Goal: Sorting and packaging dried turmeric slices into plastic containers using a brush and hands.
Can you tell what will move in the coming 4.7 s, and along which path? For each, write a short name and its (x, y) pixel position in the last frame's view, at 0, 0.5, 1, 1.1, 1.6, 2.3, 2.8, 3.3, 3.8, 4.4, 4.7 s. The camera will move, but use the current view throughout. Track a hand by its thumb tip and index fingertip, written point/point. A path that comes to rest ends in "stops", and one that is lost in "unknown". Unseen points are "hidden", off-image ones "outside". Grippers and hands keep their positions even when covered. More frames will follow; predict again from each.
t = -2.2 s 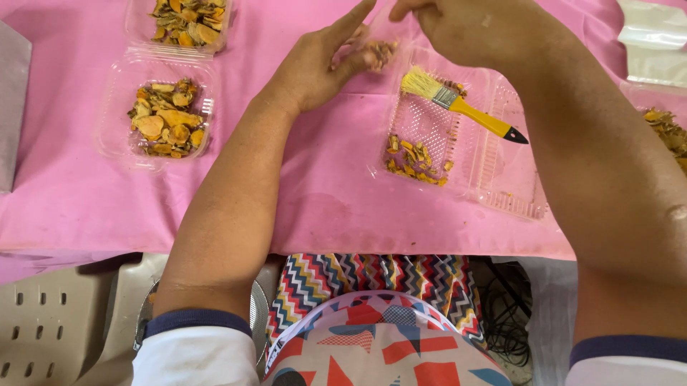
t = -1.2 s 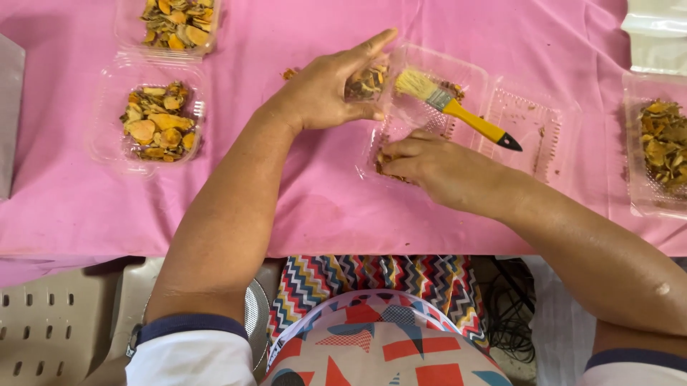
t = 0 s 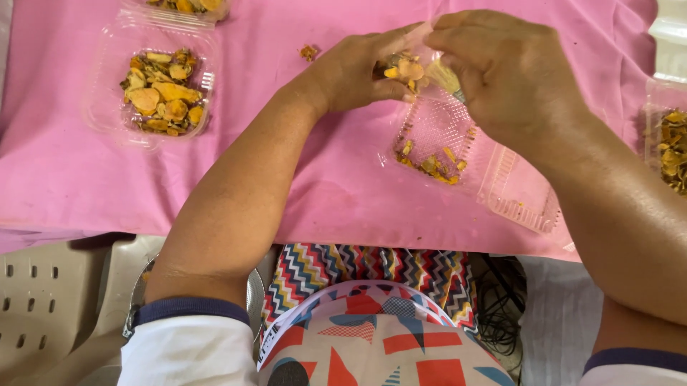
left hand: (405, 99)/(427, 22) (410, 89)/(424, 12) (414, 89)/(425, 13) (416, 89)/(424, 15) (415, 85)/(426, 19) (410, 93)/(423, 21) (414, 85)/(422, 23) stops
right hand: (453, 53)/(427, 39) (420, 165)/(393, 142) (480, 173)/(415, 166) (472, 174)/(416, 167) (446, 158)/(435, 152) (448, 47)/(437, 25) (457, 179)/(465, 167) (470, 173)/(462, 178) (486, 69)/(471, 57) (443, 165)/(420, 153) (407, 178)/(385, 168)

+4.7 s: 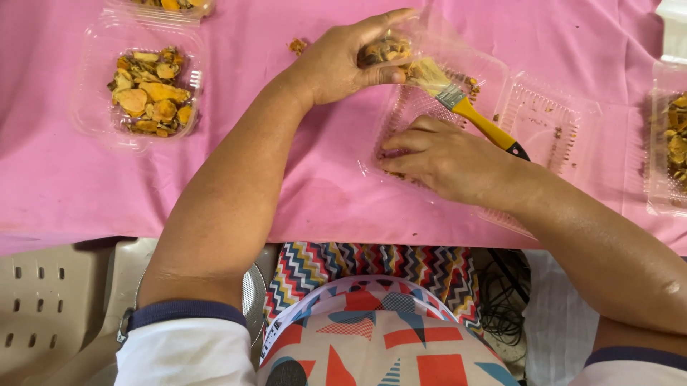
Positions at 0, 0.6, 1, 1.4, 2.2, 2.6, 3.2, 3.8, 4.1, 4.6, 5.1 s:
right hand: (402, 175)/(379, 164) (417, 168)/(389, 171) (409, 168)/(397, 167) (480, 97)/(472, 91) (434, 168)/(417, 152) (416, 169)/(411, 172) (427, 174)/(424, 180) (449, 156)/(433, 162) (434, 187)/(431, 188) (475, 152)/(473, 152) (458, 30)/(442, 21)

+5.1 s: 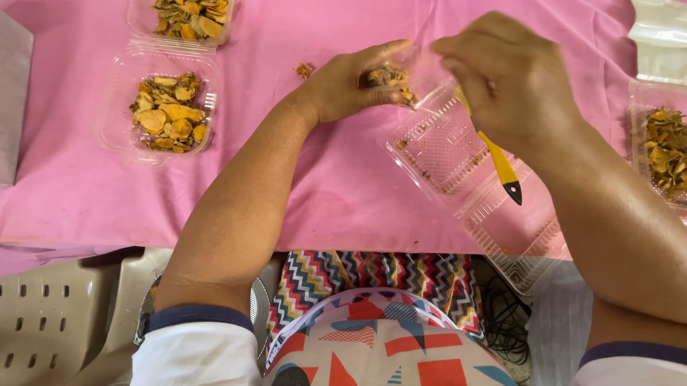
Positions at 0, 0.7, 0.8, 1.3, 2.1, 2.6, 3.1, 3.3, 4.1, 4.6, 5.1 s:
small clear plastic bag of turmeric slices: (397, 77) (384, 54) (386, 53) (380, 58) (386, 47) (383, 49) (381, 46) (354, 30) (381, 47) (117, 220) (158, 319)
clear clamshell container with turmeric crumbs: (485, 180) (475, 153) (478, 146) (478, 145) (484, 163) (454, 157) stops
left hand: (403, 98)/(409, 42) (380, 50)/(386, 15) (378, 50)/(381, 24) (372, 43)/(375, 37) (381, 49)/(393, 10) (380, 51)/(400, 54) (370, 35)/(396, 8) (324, 4)/outside (331, 40)/(338, 24) (112, 199)/(122, 167) (153, 309)/(158, 300)
right hand: (448, 54)/(433, 46) (455, 219)/(419, 201) (441, 214)/(425, 200) (412, 191)/(388, 190) (404, 181)/(401, 187) outside (486, 122)/(477, 83) (468, 103)/(452, 66) unknown

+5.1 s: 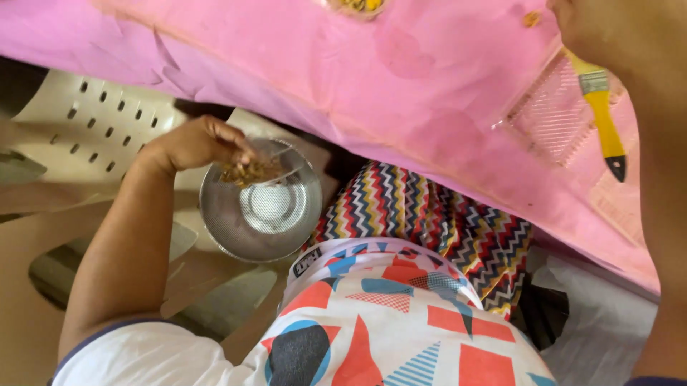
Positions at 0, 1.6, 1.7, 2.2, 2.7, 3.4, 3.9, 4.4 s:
small clear plastic bag of turmeric slices: (255, 169) (284, 205) stops
yellow-handled paintbrush: (599, 103) (599, 103) (599, 103) (599, 103) (575, 100) outside outside outside
clear clamshell container with turmeric crumbs: (596, 139) (596, 139) (596, 139) (596, 139) (614, 126) (601, 88) (535, 61) (550, 38)
left hand: (251, 161)/(257, 155) (256, 157)/(283, 117) (298, 162)/(359, 120) (538, 176)/(586, 145) (538, 179)/(578, 168) (547, 150)/(596, 143) (533, 140)/(569, 102) (537, 91)/(574, 74)

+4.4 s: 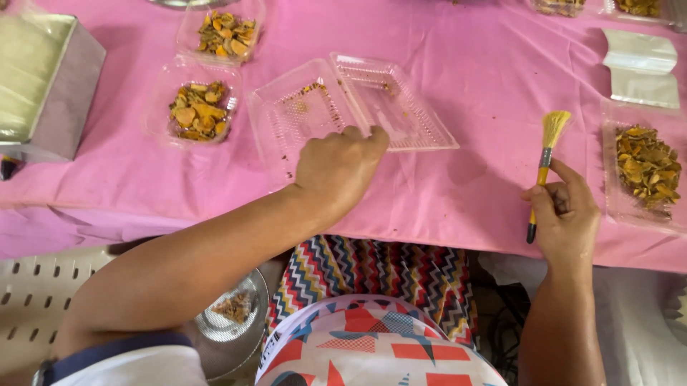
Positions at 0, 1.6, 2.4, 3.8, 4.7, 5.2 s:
yellow-handled paintbrush: (542, 175) (530, 175) (544, 168) (563, 111) (512, 136) (520, 110)
clear clamshell container with turmeric crumbs: (346, 116) outside outside hidden hidden hidden
clear clamshell container filled with turmeric slices: (671, 169) (671, 169) (671, 169) (671, 169) (412, 141) (408, 136)
left hand: (355, 151)/(372, 132) outside outside (341, 129)/(336, 104) (325, 141)/(323, 107) (329, 194)/(340, 173)
right hand: (539, 189)/(551, 160) (523, 196)/(540, 167) (537, 186)/(561, 156) (549, 111)/(543, 117) (493, 148)/(505, 136) (530, 126)/(513, 97)

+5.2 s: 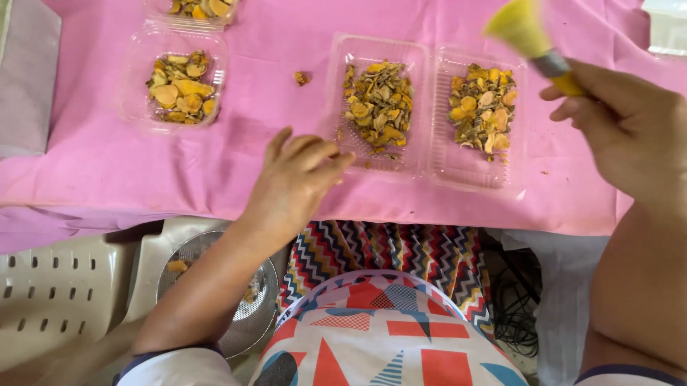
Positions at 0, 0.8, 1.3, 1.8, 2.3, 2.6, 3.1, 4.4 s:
yellow-handled paintbrush: (562, 77) (431, 58) (395, 60) (404, 59) (411, 98) (379, 59) (378, 59) (420, 82)
left hand: (339, 181)/(351, 158) (340, 161)/(327, 124) (343, 168)/(323, 119) (345, 180)/(347, 155) (334, 170)/(351, 162) (345, 172)/(361, 163) stops
right hand: (574, 96)/(555, 61) (487, 84)/(453, 66) (446, 67)/(413, 63) (468, 71)/(449, 78) (493, 115)/(474, 138) (448, 62)/(434, 86) (424, 75)/(410, 73) (475, 94)/(463, 102)

